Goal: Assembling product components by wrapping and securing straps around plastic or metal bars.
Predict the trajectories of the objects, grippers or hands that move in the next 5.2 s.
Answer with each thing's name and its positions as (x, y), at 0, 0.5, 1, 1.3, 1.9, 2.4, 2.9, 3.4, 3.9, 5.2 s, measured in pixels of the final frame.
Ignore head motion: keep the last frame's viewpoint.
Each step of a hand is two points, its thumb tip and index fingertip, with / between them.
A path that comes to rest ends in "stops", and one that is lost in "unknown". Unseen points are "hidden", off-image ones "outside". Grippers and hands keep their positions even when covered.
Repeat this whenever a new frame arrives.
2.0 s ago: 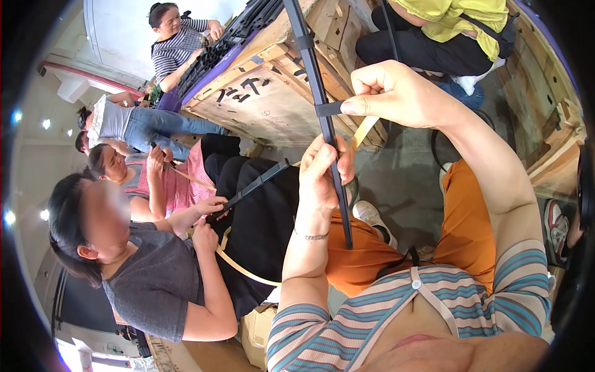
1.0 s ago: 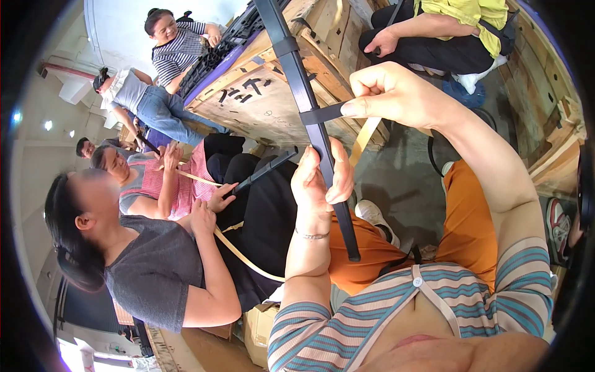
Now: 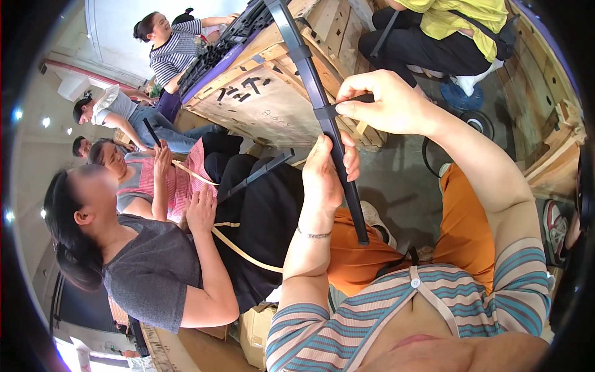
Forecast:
black bar with several tape bands: (325, 114) (322, 118) (318, 116) (319, 116) (354, 95) (314, 109) (302, 108) (320, 97) (316, 99) (318, 91)
black tape strip with yellow backing: (358, 100) (344, 104) (347, 119) (346, 113) (373, 81) (358, 112) (363, 110) (346, 114) stops
left hand: (320, 133)/(349, 142) (319, 136)/(349, 158) (320, 130)/(336, 162) (325, 130)/(337, 165) (350, 149)/(372, 169) (332, 127)/(345, 126) (341, 132)/(335, 134) (327, 131)/(342, 132) (328, 133)/(338, 132) (332, 134)/(345, 134)
right hand: (344, 107)/(345, 102) (338, 112)/(345, 110) (323, 90)/(327, 114) (326, 102)/(328, 117) (359, 69)/(352, 75) (355, 136)/(350, 125) (366, 100)/(365, 115) (338, 108)/(346, 114) (335, 119)/(339, 121) (332, 124)/(338, 125)

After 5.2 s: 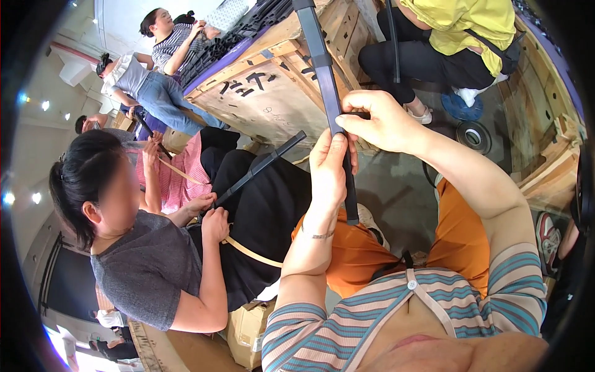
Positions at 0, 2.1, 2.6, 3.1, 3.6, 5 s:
black bar with several tape bands: (328, 88) (297, 83) (296, 87) (280, 88) (290, 87) (308, 77)
black tape strip with yellow backing: (357, 116) (372, 92) (367, 100) (364, 104) (365, 107) (338, 119)
left hand: (338, 132)/(352, 133) (332, 141)/(329, 138) (301, 161)/(326, 145) (287, 165)/(302, 174) (295, 157)/(322, 165) (320, 162)/(327, 178)
right hand: (340, 121)/(345, 123) (362, 93)/(384, 96) (357, 102)/(382, 106) (353, 107)/(378, 109) (354, 106)/(374, 110) (327, 121)/(325, 132)

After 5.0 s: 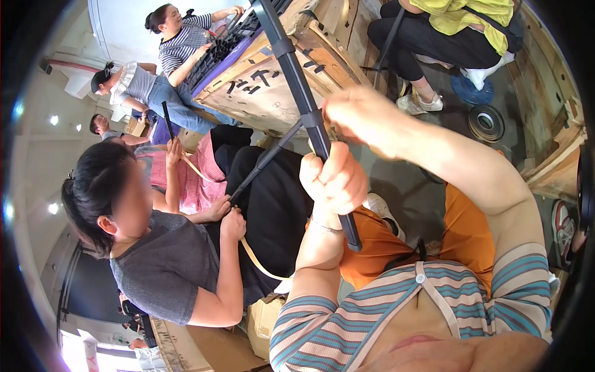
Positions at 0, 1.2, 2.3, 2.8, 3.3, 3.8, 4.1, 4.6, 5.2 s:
black bar with several tape bands: (296, 79) (350, 63) (301, 97) (319, 88) (323, 86) (324, 85) (326, 84) (328, 77) (308, 80)
black tape strip with yellow backing: (335, 116) (384, 74) (342, 142) (348, 121) (348, 126) (349, 123) (351, 122) (358, 118) (345, 128)
left hand: (314, 163)/(323, 178) (357, 147)/(369, 156) (343, 136)/(346, 140) (331, 139)/(353, 144) (336, 144)/(356, 150) (335, 143)/(356, 148) (336, 144)/(358, 149) (342, 142)/(359, 150) (343, 143)/(332, 141)
right hand: (323, 119)/(323, 131) (362, 46)/(344, 55) (347, 139)/(353, 146) (347, 122)/(358, 123) (345, 129)/(356, 129) (345, 126)/(358, 126) (345, 126)/(358, 124) (343, 127)/(360, 123) (338, 130)/(351, 129)

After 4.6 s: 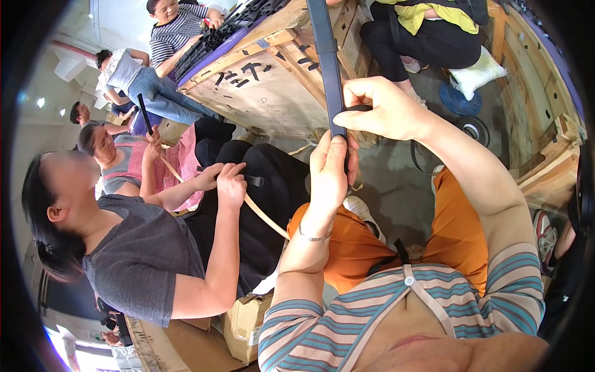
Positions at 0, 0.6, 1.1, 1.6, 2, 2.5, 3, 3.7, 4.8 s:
black bar with several tape bands: (330, 67) (309, 67) (295, 71) (302, 80) (255, 93) (262, 98) (273, 95) (312, 83) (297, 84)
black tape strip with yellow backing: (357, 110) (345, 118) (350, 116) (352, 120) (351, 130) (346, 138) (335, 144) (342, 146) (338, 132)
left hand: (338, 134)/(354, 144) (339, 135)/(327, 133) (320, 141)/(330, 135) (313, 145)/(337, 143) (312, 166)/(316, 178) (305, 190)/(315, 192) (301, 199)/(317, 205) (328, 169)/(345, 175) (307, 151)/(336, 168)
right hand: (341, 118)/(358, 115) (337, 119)/(350, 120) (342, 118)/(356, 120) (345, 124)/(355, 123) (345, 134)/(362, 130) (338, 144)/(355, 138) (316, 157)/(335, 156) (321, 130)/(317, 131) (333, 139)/(329, 140)

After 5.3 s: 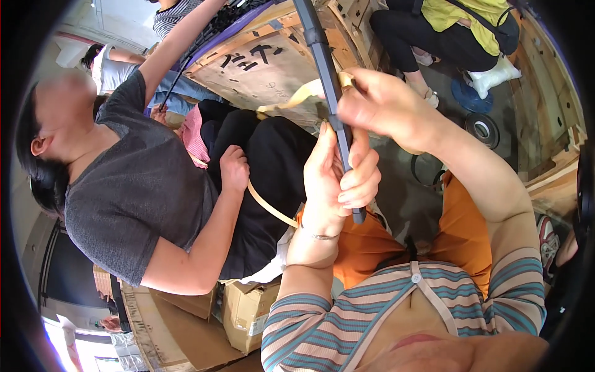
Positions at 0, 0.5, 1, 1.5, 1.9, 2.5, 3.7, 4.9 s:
black bar with several tape bands: (320, 48) (321, 49) (281, 27) (280, 2) outside hidden hidden hidden
black tape strip with yellow backing: (346, 86) (351, 89) (395, 102) (417, 119) (420, 124) (417, 130) (419, 131) (415, 126)
left hand: (319, 118)/(348, 161) (324, 112)/(350, 149) (311, 77)/(320, 92) (295, 16)/(295, 23) (255, 0)/(254, 3) outside outside (300, 40)/(300, 46)
right hand: (338, 104)/(328, 112) (340, 115)/(327, 102) (410, 124)/(405, 115) (425, 135)/(418, 121) (428, 135)/(422, 124) (422, 139)/(419, 133) (423, 142)/(417, 135) (425, 129)/(429, 126)

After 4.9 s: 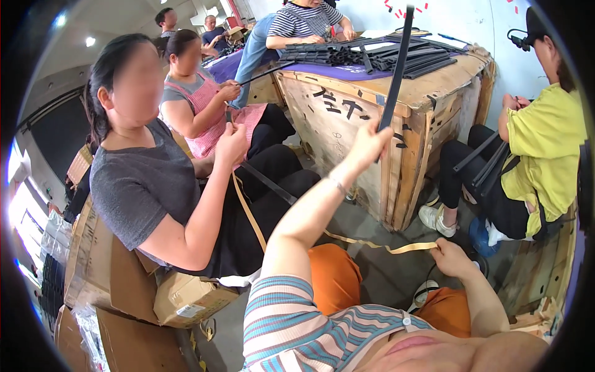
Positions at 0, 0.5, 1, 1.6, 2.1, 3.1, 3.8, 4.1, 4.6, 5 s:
black bar with taped end: (396, 82) (435, 134) (410, 172) (412, 168) (441, 194) (441, 196) (437, 201) (427, 189) (431, 192) (422, 189)
black tape strip with yellow backing: (426, 246) (431, 196) (433, 218) (445, 224) (475, 186) (482, 190) (474, 178) (466, 178) (471, 186) (474, 187)
left hand: (391, 130)/(388, 135) (424, 190)/(429, 191) (420, 207)/(414, 212) (407, 177)/(415, 195) (426, 203)/(431, 230) (424, 206)/(428, 233) (429, 200)/(430, 226) (422, 200)/(418, 212) (420, 206)/(420, 215) (408, 199)/(414, 217)
right hand: (431, 252)/(436, 251) (434, 202)/(440, 190) (439, 221)/(433, 227) (448, 213)/(448, 222) (475, 179)/(471, 183) (472, 183)/(474, 191) (465, 171)/(465, 175) (465, 169)/(465, 176) (467, 183)/(469, 184) (473, 186)/(476, 192)

